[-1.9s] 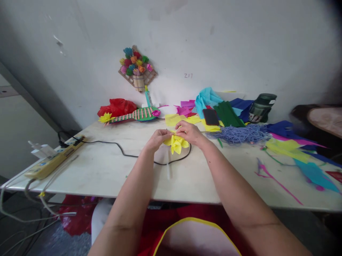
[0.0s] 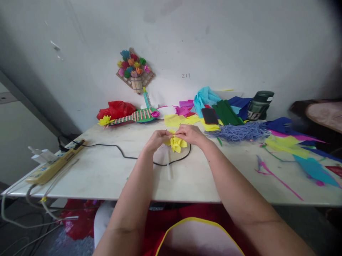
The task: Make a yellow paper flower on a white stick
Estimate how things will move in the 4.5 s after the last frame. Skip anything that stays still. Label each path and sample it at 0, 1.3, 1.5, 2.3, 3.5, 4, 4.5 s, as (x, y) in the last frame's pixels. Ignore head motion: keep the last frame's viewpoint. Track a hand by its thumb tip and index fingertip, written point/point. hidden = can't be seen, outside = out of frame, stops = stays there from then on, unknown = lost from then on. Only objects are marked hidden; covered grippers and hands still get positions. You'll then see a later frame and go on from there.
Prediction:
left hand: (174, 138)/(173, 137) (170, 129)/(173, 136) (171, 131)/(172, 137) (171, 133)/(170, 136) (170, 133)/(169, 136) (170, 135)/(170, 133) (171, 137)/(170, 131)
right hand: (176, 135)/(174, 136) (176, 133)/(174, 135) (176, 133)/(174, 135) (180, 130)/(176, 130) (183, 133)/(176, 131) stops

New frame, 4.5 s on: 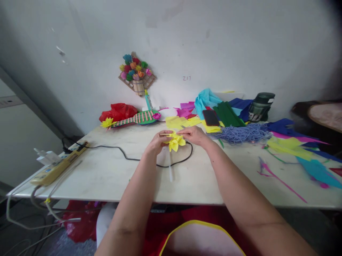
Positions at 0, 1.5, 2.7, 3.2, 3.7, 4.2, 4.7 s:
yellow paper flower: (175, 142) (173, 139) (166, 133) (164, 132) (163, 131) (166, 133) (168, 134)
thin wooden stick: (178, 134) (182, 133) (196, 135) (212, 144) stops
white hot glue gun: (169, 154) (169, 154) (169, 154) (167, 144) (190, 125) (185, 126) (184, 127)
left hand: (173, 139)/(172, 133) (170, 137)/(169, 131) (163, 132)/(160, 128) (163, 131)/(159, 127) (161, 131)/(158, 126) (165, 134)/(163, 128) (166, 134)/(165, 128)
right hand: (183, 135)/(176, 133) (186, 133)/(183, 133) (200, 137)/(196, 135) (178, 145)/(174, 138) (191, 131)/(193, 129) (184, 133)/(189, 133) (184, 135)/(187, 135)

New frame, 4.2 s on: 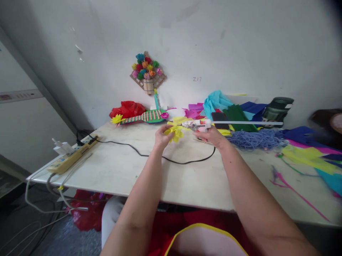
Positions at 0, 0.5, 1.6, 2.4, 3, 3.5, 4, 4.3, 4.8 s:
yellow paper flower: (175, 133) (176, 134) (177, 135) (178, 135) (174, 130) (179, 132) (181, 135) (183, 138) (184, 140)
white hot glue gun: (199, 126) (199, 127) (197, 129) (199, 127) (198, 128) (183, 144) (182, 150) stops
left hand: (173, 133)/(172, 127) (175, 134)/(173, 128) (175, 134)/(174, 128) (176, 134)/(174, 128) (172, 130)/(168, 125) (176, 133)/(173, 127) (178, 135)/(176, 129) (180, 137)/(179, 131) (183, 139)/(182, 132)
right hand: (194, 133)/(198, 134) (193, 136)/(196, 136) (193, 136)/(192, 132) (194, 134)/(194, 131) (194, 134)/(196, 128) (186, 144)/(184, 137) (193, 135)/(190, 136) (191, 130)/(191, 131) (187, 134)/(187, 135)

